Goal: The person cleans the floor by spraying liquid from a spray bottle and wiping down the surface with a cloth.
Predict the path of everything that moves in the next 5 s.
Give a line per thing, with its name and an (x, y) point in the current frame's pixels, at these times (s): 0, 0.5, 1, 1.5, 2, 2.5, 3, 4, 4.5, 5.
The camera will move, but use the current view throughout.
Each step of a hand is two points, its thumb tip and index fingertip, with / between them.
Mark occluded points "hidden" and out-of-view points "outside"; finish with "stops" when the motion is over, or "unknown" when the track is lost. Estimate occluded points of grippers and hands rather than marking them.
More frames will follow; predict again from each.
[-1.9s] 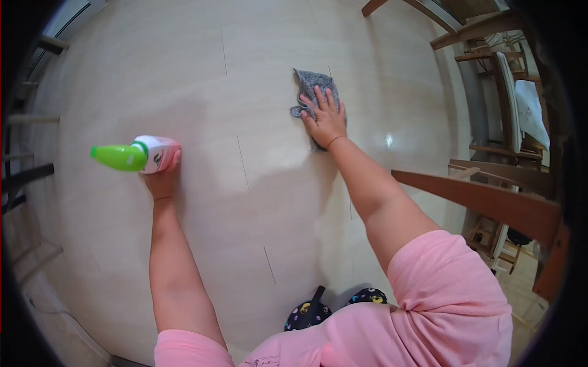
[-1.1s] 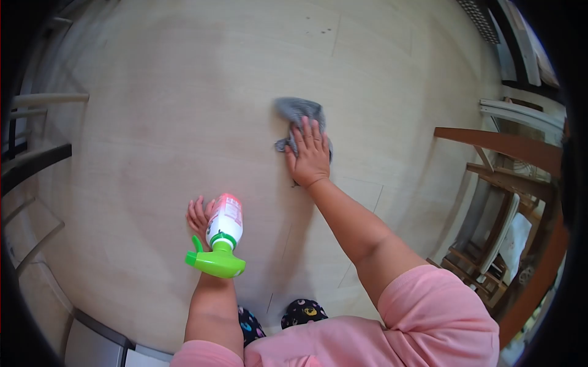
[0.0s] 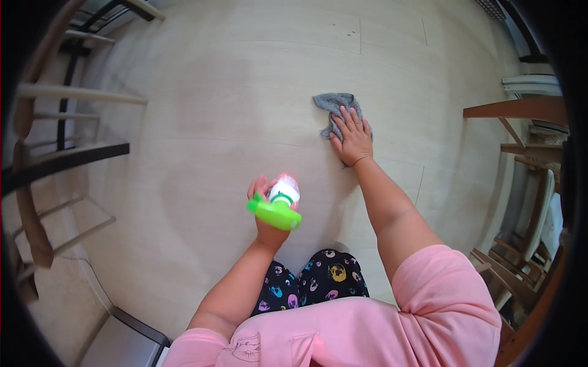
white and pink spray bottle with green trigger: (282, 197) (253, 223) (303, 248) (337, 249) (198, 201) (200, 194) (155, 158) (173, 154) (184, 161) (185, 166)
grey cleaning cloth: (339, 112) (385, 197) (387, 198) (391, 195) (428, 180) (325, 70) (432, 145) (380, 79) (194, 18) (196, 22)
left hand: (295, 202)/(261, 178) (239, 208)/(217, 178) (304, 234)/(296, 210) (345, 250)/(354, 227) (188, 199)/(166, 192) (193, 193)/(168, 185) (150, 155)/(131, 156) (194, 141)/(166, 133) (192, 142)/(173, 137) (193, 147)/(175, 140)
right hand: (332, 136)/(334, 117) (373, 219)/(379, 203) (375, 217)/(382, 201) (378, 213)/(386, 198) (417, 181)/(427, 177) (311, 82)/(313, 68) (422, 146)/(428, 143) (367, 81)/(380, 72) (183, 17)/(189, 7) (201, 33)/(195, 27)

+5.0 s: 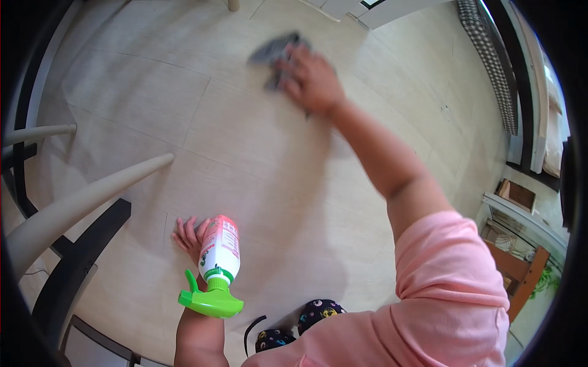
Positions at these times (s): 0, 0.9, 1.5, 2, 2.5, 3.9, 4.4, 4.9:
white and pink spray bottle with green trigger: (219, 259) (212, 261) (212, 260) (207, 252) (215, 237) (210, 298) (219, 294) (220, 299)
grey cleaning cloth: (283, 59) (348, 38) (366, 110) (376, 200) (386, 197) (174, 243) (236, 248) (250, 230)
left hand: (225, 232)/(203, 221) (242, 234)/(210, 219) (237, 233)/(211, 218) (236, 234)/(210, 220) (234, 231)/(193, 215) (224, 294)/(210, 285) (221, 289)/(206, 285) (216, 291)/(209, 290)
right hand: (283, 83)/(276, 64) (342, 50)/(345, 35) (344, 128)/(356, 115) (355, 214)/(366, 200) (370, 196)/(385, 187) (172, 263)/(163, 245) (232, 263)/(230, 248) (239, 238)/(239, 221)

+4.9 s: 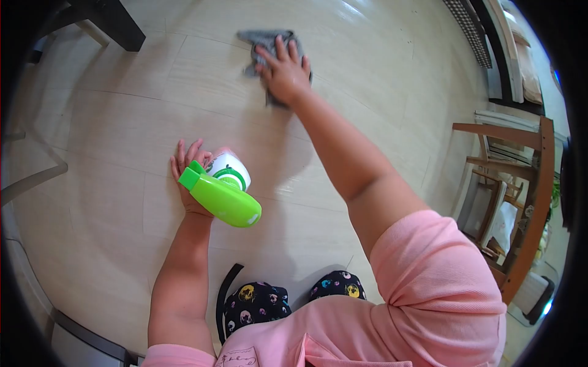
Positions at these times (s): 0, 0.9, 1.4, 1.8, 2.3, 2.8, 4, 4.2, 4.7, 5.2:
white and pink spray bottle with green trigger: (227, 178) (217, 183) (189, 165) (166, 190) (143, 208) (156, 196) (357, 169) (343, 160) (373, 158) (371, 154)
grey cleaning cloth: (271, 53) (173, 51) (414, 177) (391, 209) (185, 153) (383, 210) (411, 218) (411, 220) (390, 269) (352, 288)
left hand: (220, 165)/(211, 158) (221, 166)/(211, 155) (225, 171)/(212, 145) (207, 193)/(187, 173) (174, 204)/(159, 187) (194, 193)/(185, 183) (357, 181)/(365, 155) (348, 182)/(344, 158) (369, 185)/(361, 164) (365, 184)/(362, 155)
right hand: (257, 67)/(258, 47) (154, 94)/(153, 68) (406, 175)/(412, 171) (375, 210)/(388, 202) (181, 185)/(177, 162) (368, 225)/(376, 213) (402, 218)/(410, 215) (404, 217)/(411, 215) (388, 266)/(390, 269) (342, 287)/(350, 285)

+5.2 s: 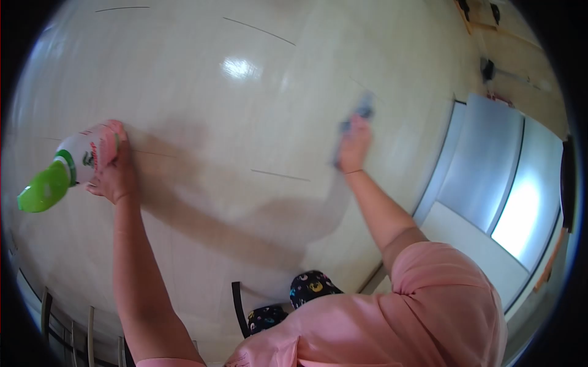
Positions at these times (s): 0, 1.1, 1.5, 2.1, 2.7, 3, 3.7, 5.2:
white and pink spray bottle with green trigger: (79, 160) (90, 123) (178, 239) (214, 309) (211, 300) (211, 339) (199, 337) (225, 360)
grey cleaning cloth: (359, 116) (246, 140) (215, 142) (181, 253) (168, 287) (202, 276) (201, 276) (182, 324)
left hand: (125, 134)/(95, 145) (129, 123)/(83, 132) (185, 244)/(161, 241) (211, 304)/(196, 305) (210, 300)/(194, 306) (220, 328)/(198, 349) (188, 346)/(184, 344) (224, 358)/(221, 361)
right hand: (348, 133)/(352, 117) (231, 168)/(237, 137) (218, 158)/(215, 138) (196, 260)/(180, 253) (186, 289)/(172, 286) (219, 279)/(205, 276) (219, 279)/(204, 276) (192, 323)/(182, 323)

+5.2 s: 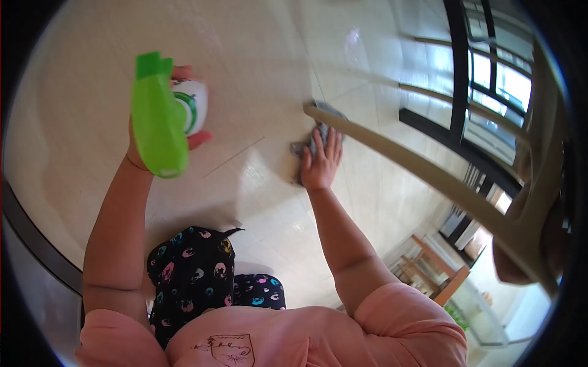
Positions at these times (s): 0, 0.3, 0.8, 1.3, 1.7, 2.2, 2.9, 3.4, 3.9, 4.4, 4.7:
white and pink spray bottle with green trigger: (176, 110) (123, 109) (129, 107) (138, 109) (140, 99) (165, 59) (65, 68) (77, 87) (81, 102) (103, 61) (76, 158)
grey cleaning cloth: (320, 128) (371, 137) (392, 12) (384, 32) (382, 70) (369, 110) (230, 22) outside outside outside (171, 20)
left hand: (203, 131)/(181, 81) (156, 102)/(145, 75) (176, 95)/(145, 62) (183, 98)/(161, 64) (188, 95)/(158, 62) (196, 84)/(175, 64) (95, 64)/(79, 58) (103, 68)/(71, 56) (107, 72)/(78, 62) (107, 71)/(86, 60) (90, 150)/(65, 146)
right hand: (306, 147)/(320, 129) (358, 143)/(373, 135) (397, 4)/(396, 5) (374, 41)/(381, 26) (367, 87)/(372, 72) (355, 118)/(373, 110) (189, 51)/(217, 15) (117, 5)/outside outside outside (166, 38)/(166, 12)

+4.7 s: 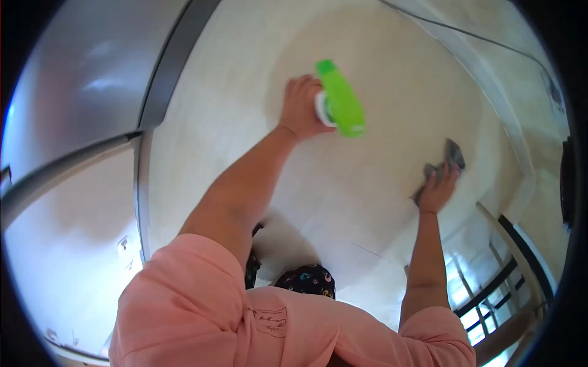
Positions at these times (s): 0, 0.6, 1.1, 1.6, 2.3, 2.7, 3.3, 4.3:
white and pink spray bottle with green trigger: (333, 106) (279, 105) (274, 106) (259, 92) (196, 188) (186, 180) (191, 186) (279, 293)
grey cleaning cloth: (445, 165) (405, 41) (255, 4) (432, 232) (214, 46) (414, 183) (396, 258) (397, 259)
left hand: (345, 125)/(342, 90) (272, 102)/(257, 82) (266, 99)/(259, 87) (268, 114)/(247, 81) (211, 174)/(197, 155) (213, 177)/(199, 156) (200, 182)/(159, 157) (287, 296)/(301, 277)
right hand: (434, 166)/(448, 156) (393, 39)/(409, 32) (252, 17)/(254, 1) (434, 224)/(444, 229) (204, 64)/(208, 44) (398, 183)/(418, 177) (384, 256)/(402, 256) (382, 258)/(400, 255)

